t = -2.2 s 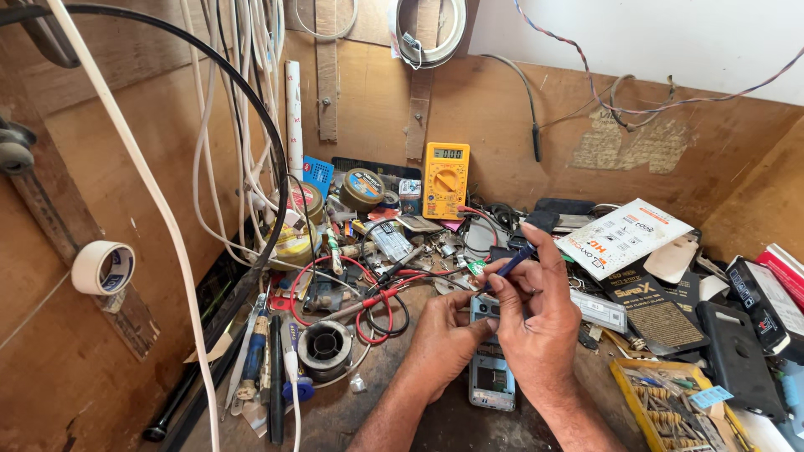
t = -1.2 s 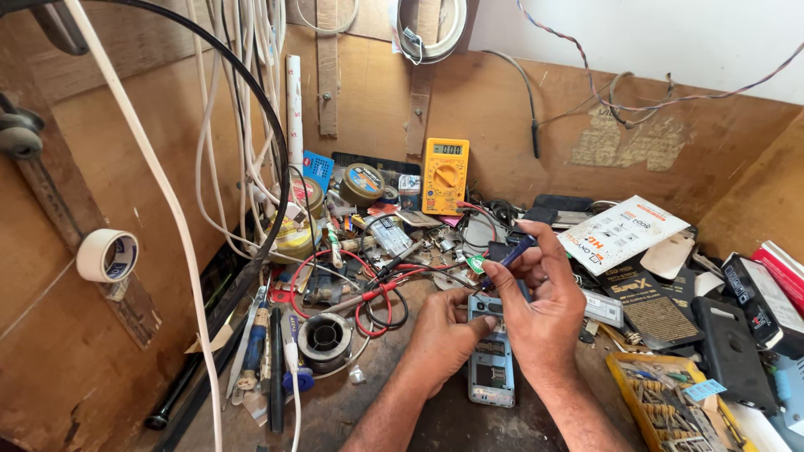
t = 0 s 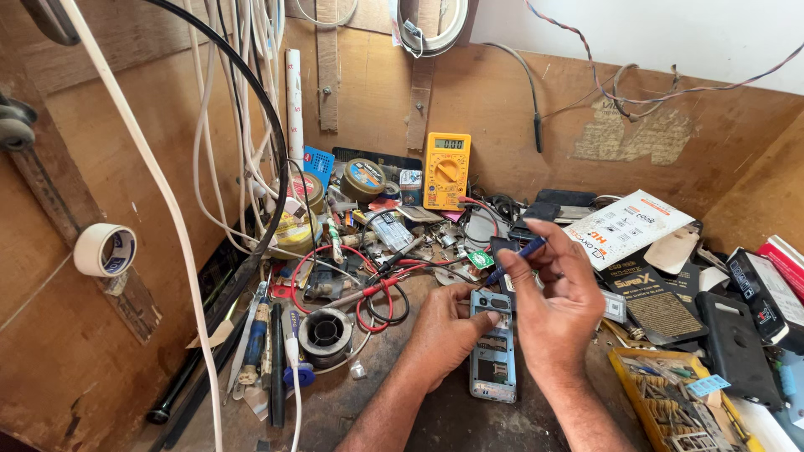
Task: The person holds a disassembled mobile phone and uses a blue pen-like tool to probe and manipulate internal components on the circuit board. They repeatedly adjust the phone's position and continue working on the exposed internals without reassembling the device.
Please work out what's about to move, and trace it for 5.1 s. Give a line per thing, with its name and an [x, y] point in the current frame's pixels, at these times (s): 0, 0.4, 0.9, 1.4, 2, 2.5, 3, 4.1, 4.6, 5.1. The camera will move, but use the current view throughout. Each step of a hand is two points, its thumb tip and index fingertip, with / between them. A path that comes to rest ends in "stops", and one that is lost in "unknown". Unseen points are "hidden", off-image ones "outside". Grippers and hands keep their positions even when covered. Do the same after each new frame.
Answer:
blue pen-like screwdriver: [513, 261] [512, 261] [519, 256] [529, 252] [545, 255] [539, 257] [529, 258] [522, 260] [522, 263] [529, 262]
left hand: [495, 318]/[492, 300] [496, 317]/[494, 300] [494, 319]/[492, 297] [496, 318]/[492, 299] [483, 300]/[480, 285] [483, 301]/[483, 284] stops
right hand: [504, 252]/[533, 214] [506, 256]/[533, 216] [520, 258]/[549, 213] [516, 263]/[571, 211] [531, 263]/[587, 215] [522, 266]/[573, 217] [513, 269]/[554, 214] [507, 274]/[543, 216] [501, 275]/[540, 222] [513, 269]/[546, 225]

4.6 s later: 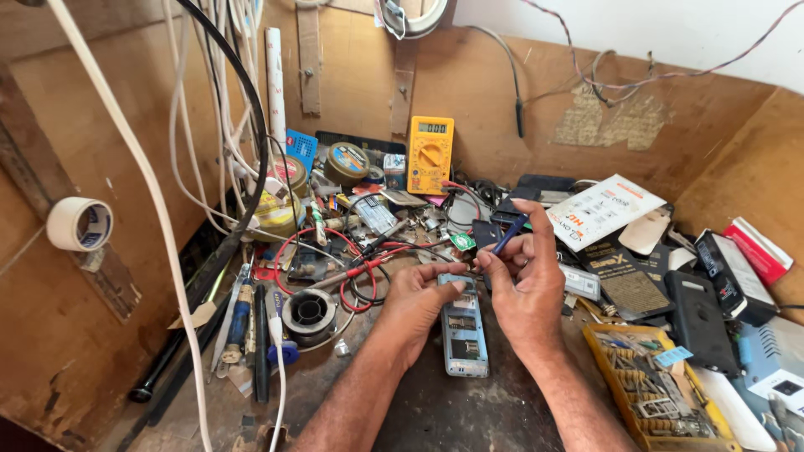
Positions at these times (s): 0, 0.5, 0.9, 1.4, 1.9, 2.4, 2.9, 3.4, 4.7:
blue pen-like screwdriver: [501, 244] [508, 242] [506, 242] [514, 237] stops
right hand: [482, 256]/[519, 203] [493, 249]/[525, 206] [484, 248]/[521, 201] [494, 247]/[524, 203] [503, 243]/[528, 199] [500, 243]/[530, 201] [509, 238]/[535, 203] [514, 244]/[544, 197] [501, 245]/[534, 204]

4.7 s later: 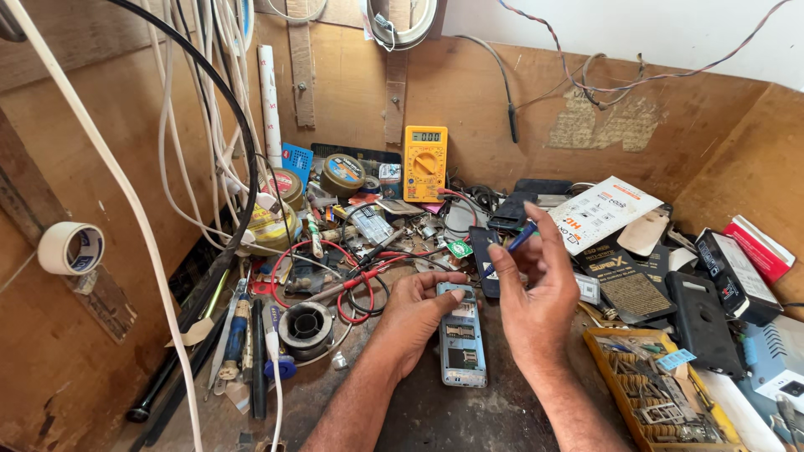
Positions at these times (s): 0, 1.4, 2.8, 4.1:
light blue opened mobile phone: [461, 334] [460, 334] [467, 287] [437, 314]
blue pen-like screwdriver: [514, 244] [519, 245] [561, 249] [556, 250]
left hand: [463, 294]/[466, 279] [462, 294]/[467, 279] [473, 290]/[460, 287] [467, 310]/[447, 293]
right hand: [497, 252]/[527, 210] [512, 256]/[555, 205] [551, 255]/[604, 221] [551, 256]/[600, 220]

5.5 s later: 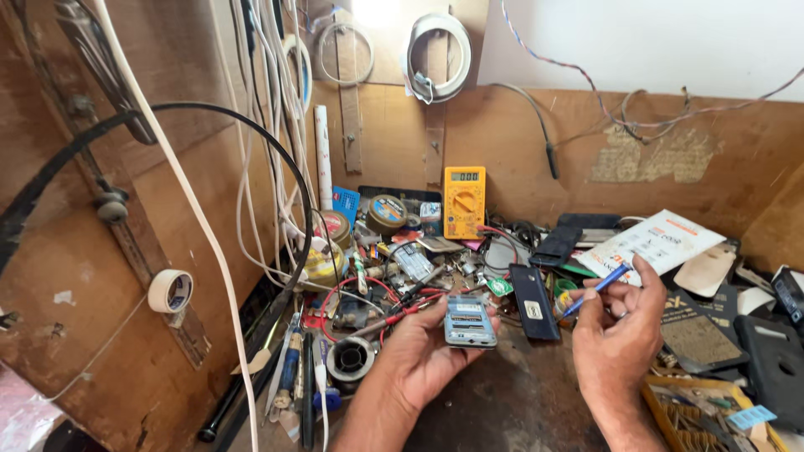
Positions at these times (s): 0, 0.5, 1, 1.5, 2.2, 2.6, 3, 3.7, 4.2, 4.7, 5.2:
light blue opened mobile phone: [469, 321] [469, 311] [429, 307] [429, 301] [434, 308] [450, 317] [450, 318] [450, 318] [452, 321] [456, 320] [462, 316]
blue pen-like screwdriver: [594, 290] [593, 290] [545, 317] [485, 383] [567, 374] [578, 376] [577, 372] [583, 374] [671, 361] [697, 356] [628, 374]
left hand: [445, 296]/[471, 293] [438, 290]/[463, 291] [399, 278]/[434, 275] [395, 279]/[431, 274] [402, 276]/[436, 273] [416, 277]/[449, 267] [418, 277]/[452, 269] [419, 278]/[453, 270] [423, 278]/[457, 271] [432, 287]/[459, 274] [442, 287]/[463, 281]
right hand: [592, 294]/[637, 259] [589, 292]/[633, 258] [519, 314]/[520, 299] [454, 408]/[466, 390] [544, 357]/[540, 358] [554, 356]/[546, 368] [560, 358]/[547, 359] [558, 372]/[546, 358] [631, 364]/[638, 360] [664, 354]/[668, 348] [597, 369]/[600, 370]

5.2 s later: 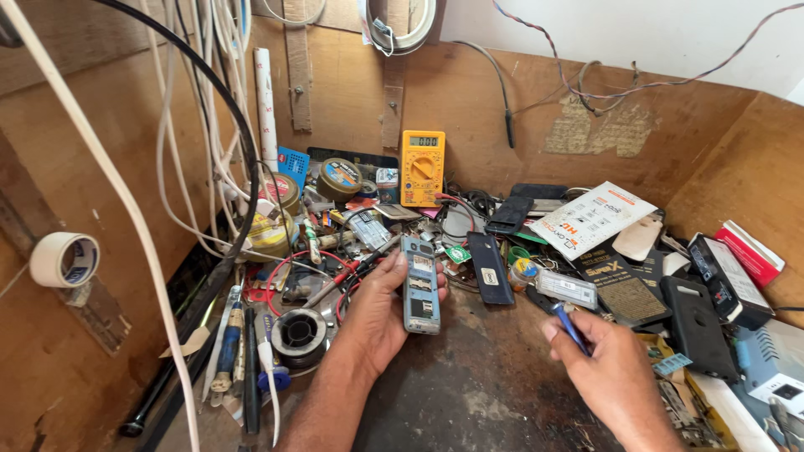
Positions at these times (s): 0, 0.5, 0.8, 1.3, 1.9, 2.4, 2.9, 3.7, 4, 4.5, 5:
light blue opened mobile phone: [421, 285] [401, 275] [398, 275] [400, 276] [402, 278] [403, 276] [404, 276] [415, 282] [418, 282] [444, 294] [451, 304]
blue pen-like screwdriver: [574, 334] [529, 333] [528, 299] [523, 283] [607, 273] [584, 285] [582, 297] [513, 329] [544, 307] [530, 315] [512, 329]
dark blue phone back cover: [490, 269] [490, 269] [490, 269] [489, 270] [562, 254] [549, 255] stops
small flat black pry tool: [543, 301] [543, 301] [543, 301] [543, 301] [543, 301] [543, 301] [546, 302] [489, 314] [505, 303] hidden hidden
left hand: [401, 255]/[422, 249] [373, 249]/[397, 241] [371, 249]/[394, 242] [377, 250]/[398, 242] [381, 251]/[402, 240] [379, 251]/[402, 239] [379, 251]/[401, 240] [397, 256]/[419, 250] [399, 256]/[421, 248] [432, 269]/[445, 255] [442, 280]/[455, 274]
right hand: [547, 331]/[549, 331] [505, 333]/[523, 335] [505, 294]/[515, 293] [477, 300]/[522, 300] [559, 289]/[598, 284] [547, 302]/[574, 305] [554, 316]/[572, 315] [498, 328]/[508, 320] [515, 309]/[526, 311] [505, 315]/[513, 312] [490, 324]/[494, 314]

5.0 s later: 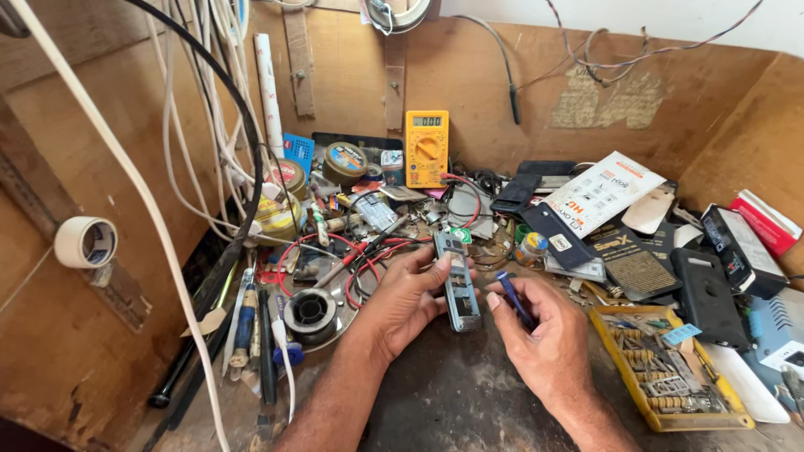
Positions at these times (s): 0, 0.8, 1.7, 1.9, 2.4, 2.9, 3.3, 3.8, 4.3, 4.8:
light blue opened mobile phone: [457, 281] [460, 279] [448, 271] [447, 272] [448, 258] stops
blue pen-like screwdriver: [518, 304] [528, 290] [558, 266] [554, 294] [550, 279] [527, 271] [517, 272] [502, 267] stops
left hand: [447, 258]/[460, 252] [442, 247]/[460, 252] [422, 245]/[454, 243] [418, 244]/[452, 247] [447, 271]/[447, 236] [450, 268]/[452, 237] [450, 271]/[452, 244] stops
right hand: [496, 300]/[500, 290] [509, 285]/[504, 277] [545, 276]/[535, 271] [557, 276]/[539, 283] [536, 285]/[540, 277] [516, 278]/[571, 230] [506, 281]/[551, 234] [489, 281]/[520, 230] [484, 284]/[517, 228] [496, 271]/[517, 232]

